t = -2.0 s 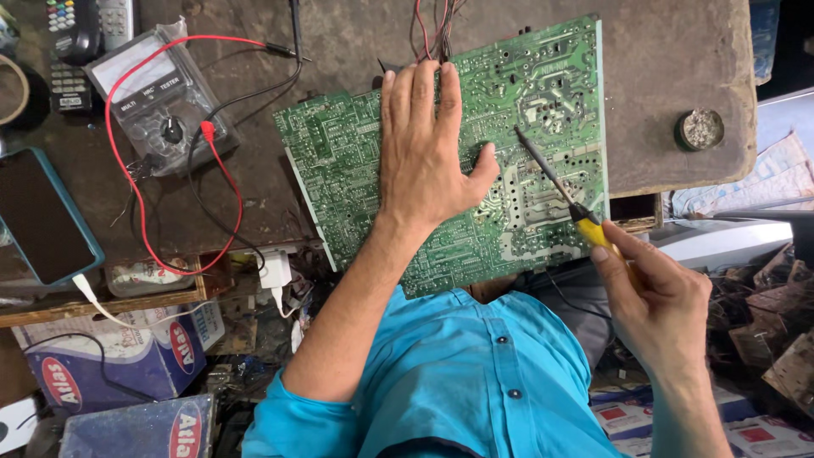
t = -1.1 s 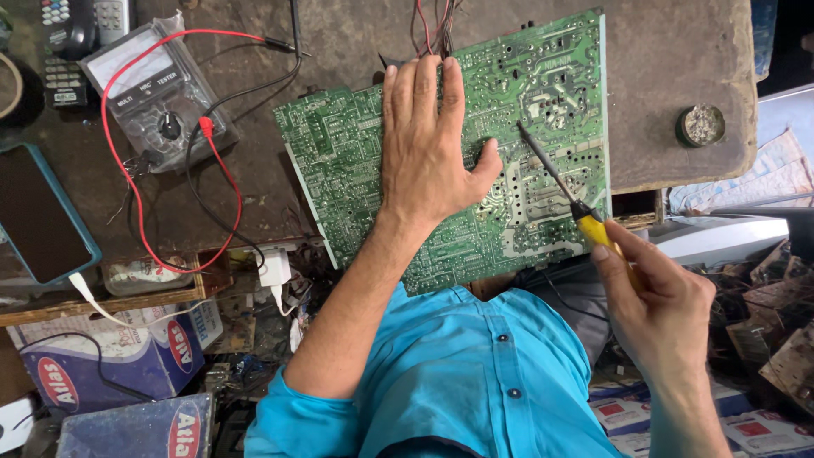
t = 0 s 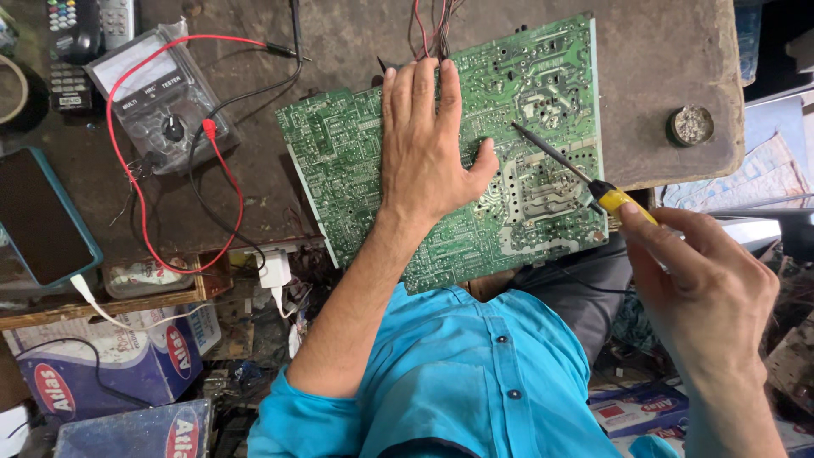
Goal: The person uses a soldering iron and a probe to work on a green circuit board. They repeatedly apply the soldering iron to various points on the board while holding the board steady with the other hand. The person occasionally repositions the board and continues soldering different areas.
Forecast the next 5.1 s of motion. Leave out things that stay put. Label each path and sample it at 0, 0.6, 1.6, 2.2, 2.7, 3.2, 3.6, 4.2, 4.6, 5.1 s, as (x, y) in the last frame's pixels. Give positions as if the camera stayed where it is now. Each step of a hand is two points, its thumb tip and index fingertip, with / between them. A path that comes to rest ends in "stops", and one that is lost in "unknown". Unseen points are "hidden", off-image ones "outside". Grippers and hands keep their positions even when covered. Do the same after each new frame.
yellow-handled soldering iron: (610, 198) (625, 211) (580, 219) (616, 213) (610, 200) (634, 196) outside (779, 170) (756, 179) (699, 156)
green circuit board: (452, 163) (463, 165) (454, 157) (458, 158) (456, 155) (455, 155) (471, 154) (512, 137) (516, 139) (493, 126)
left hand: (486, 142)/(446, 63) (494, 144)/(458, 64) (488, 138)/(451, 59) (492, 139)/(455, 61) (489, 137)/(453, 59) (489, 137)/(452, 59) (502, 138)/(471, 60) (530, 130)/(510, 53) (537, 135)/(515, 59) (517, 124)/(491, 38)
right hand: (632, 237)/(627, 211) (638, 239)/(653, 203) (591, 248)/(597, 219) (625, 245)/(637, 210) (620, 230)/(626, 201) (641, 217)/(654, 186) outside/(803, 190) (788, 186)/(790, 186) (768, 200)/(770, 190) (710, 176)/(723, 160)

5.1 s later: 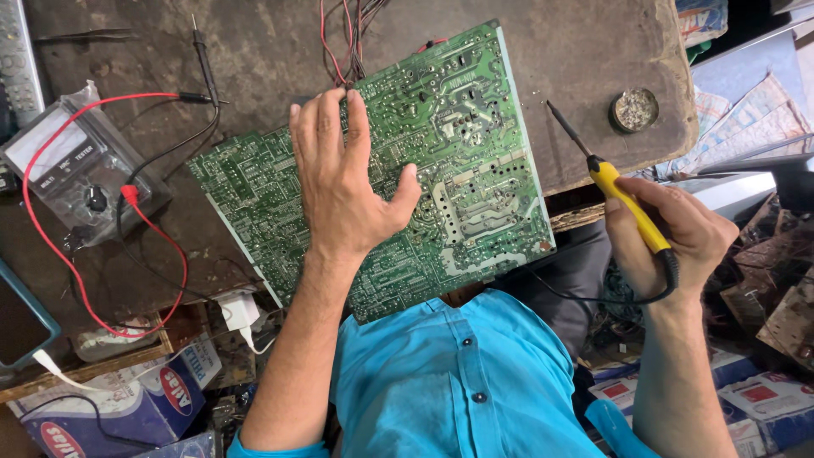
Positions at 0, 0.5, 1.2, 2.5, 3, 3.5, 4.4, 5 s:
yellow-handled soldering iron: (605, 177) (588, 177) (594, 174) (582, 162) (663, 178) (643, 232) (522, 238) (512, 242)
green circuit board: (380, 178) (379, 178) (378, 178) (371, 177) (365, 175) (374, 193) (348, 204) (350, 208)
right hand: (618, 198)/(629, 179) (601, 197)/(608, 183) (605, 197)/(616, 179) (593, 186)/(606, 168) (674, 200)/(675, 191) (669, 268)/(669, 251) (547, 263)/(548, 249) (537, 270)/(538, 252)

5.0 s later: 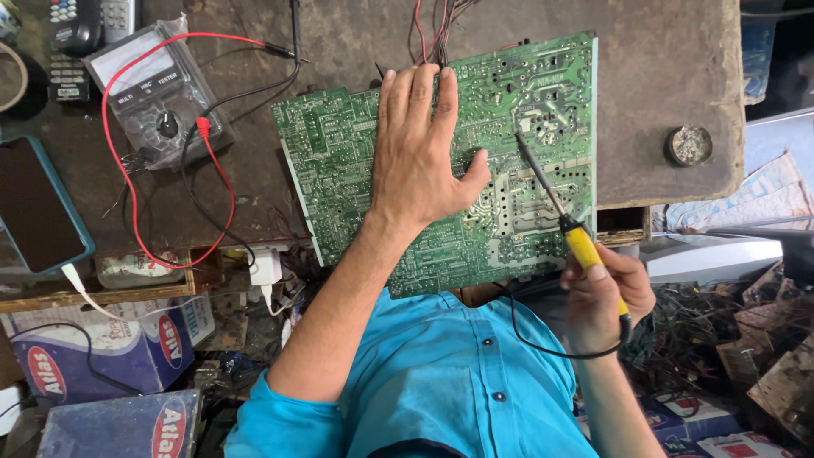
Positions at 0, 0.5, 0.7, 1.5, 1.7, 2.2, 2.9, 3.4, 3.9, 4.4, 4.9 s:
yellow-handled soldering iron: (576, 238) (586, 240) (579, 236) (581, 241) (581, 241) (581, 238) (577, 239) (597, 237) (588, 232) (583, 236) (582, 237)
right hand: (599, 267)/(600, 251) (613, 270)/(611, 255) (604, 267)/(603, 253) (592, 268)/(606, 258) (593, 268)/(607, 253) (589, 270)/(606, 257) (585, 270)/(599, 254) (620, 267)/(621, 255) (620, 260)/(615, 241) (607, 267)/(609, 249) (607, 268)/(608, 251)

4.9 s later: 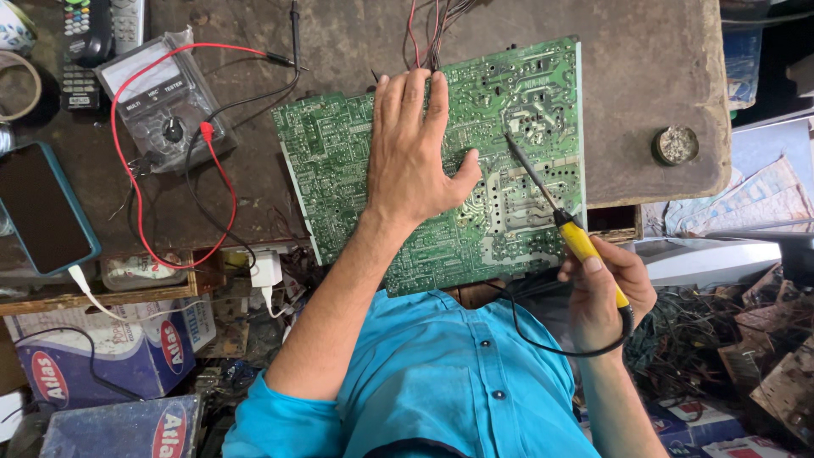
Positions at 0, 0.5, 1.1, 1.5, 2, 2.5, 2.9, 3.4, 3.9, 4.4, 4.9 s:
yellow-handled soldering iron: (571, 232) (569, 230) (589, 234) (577, 233) (570, 229) (563, 235) (560, 236) (554, 236) (546, 235) (551, 236) (570, 231)
right hand: (595, 261)/(596, 244) (593, 259)/(592, 242) (614, 266)/(614, 245) (601, 261)/(602, 243) (597, 255)/(590, 237) (584, 260)/(590, 245) (573, 264)/(586, 248) (564, 267)/(578, 251) (555, 268)/(569, 250) (561, 270)/(576, 252) (595, 257)/(591, 239)

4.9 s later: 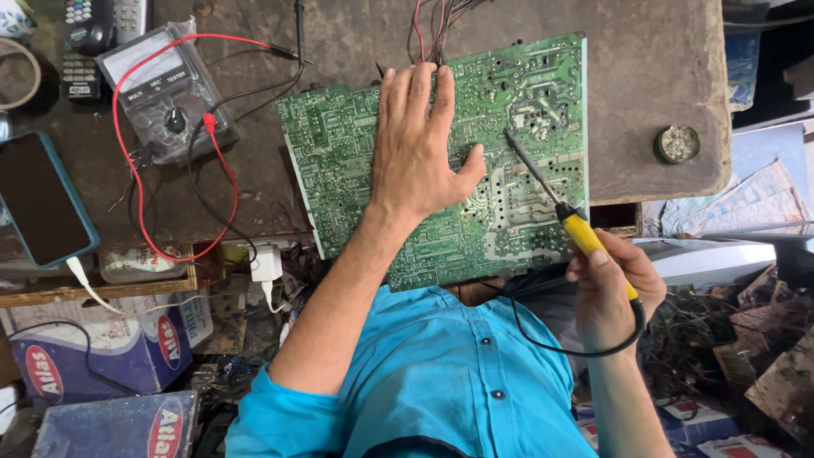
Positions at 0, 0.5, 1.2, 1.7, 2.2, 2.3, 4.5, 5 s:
yellow-handled soldering iron: (575, 226) (566, 231) (574, 230) (544, 233) (521, 214) (526, 208) hidden hidden
green circuit board: (439, 163) (438, 163) (438, 161) (433, 170) (430, 159) (431, 155) (463, 160) (463, 160)
left hand: (474, 148)/(442, 72) (478, 149)/(449, 71) (476, 150)/(448, 69) (453, 156)/(419, 79) (417, 130)/(375, 46) (421, 124)/(380, 39) (383, 306)/(388, 316) (365, 286)/(366, 277)
right hand: (600, 252)/(596, 235) (587, 261)/(586, 244) (597, 256)/(595, 240) (565, 262)/(564, 247) (544, 243)/(540, 234) (547, 235)/(545, 224) unknown

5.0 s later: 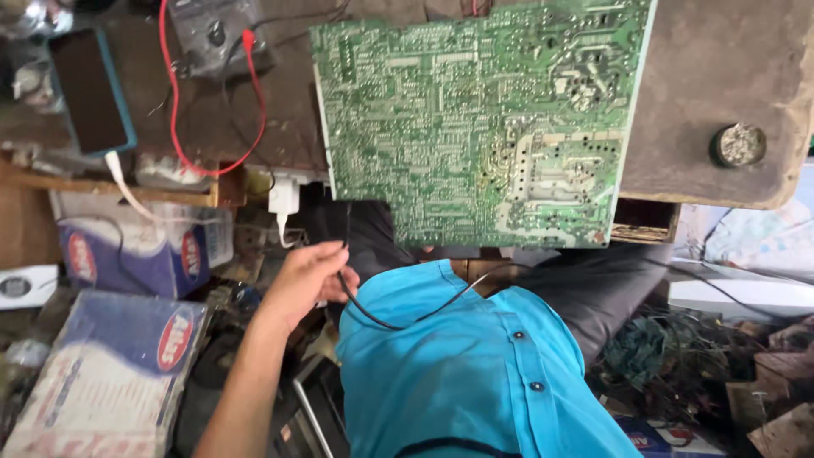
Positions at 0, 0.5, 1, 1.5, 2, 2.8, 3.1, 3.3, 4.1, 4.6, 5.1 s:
yellow-handled soldering iron: hidden (670, 292) (609, 236) (562, 211) (558, 205) (559, 210) (586, 214) (583, 216) (638, 217) (717, 136) (710, 270)
green circuit board: (477, 134) (469, 118) (459, 130) (457, 129) (457, 126) (456, 121) (455, 117) (453, 114) (478, 108) (446, 85) (446, 85)
black cable: (356, 299) (302, 192) stops
left hand: (347, 251)/(352, 243) (366, 59)/outside (481, 98)/outside (495, 94)/outside (495, 95)/outside (490, 119)/(496, 90) (493, 119)/(495, 93) (492, 118)/(493, 85) (499, 101)/(498, 70) unknown
right hand: (782, 288)/(766, 266) (671, 343)/(656, 329) (607, 268)/(628, 253) (565, 245)/(581, 224) (558, 241)/(575, 217) (566, 245)/(582, 226) (597, 246)/(607, 235) (596, 248)/(604, 237) (656, 256)/(648, 237) (731, 268)/(724, 246) (732, 318)/(723, 294)

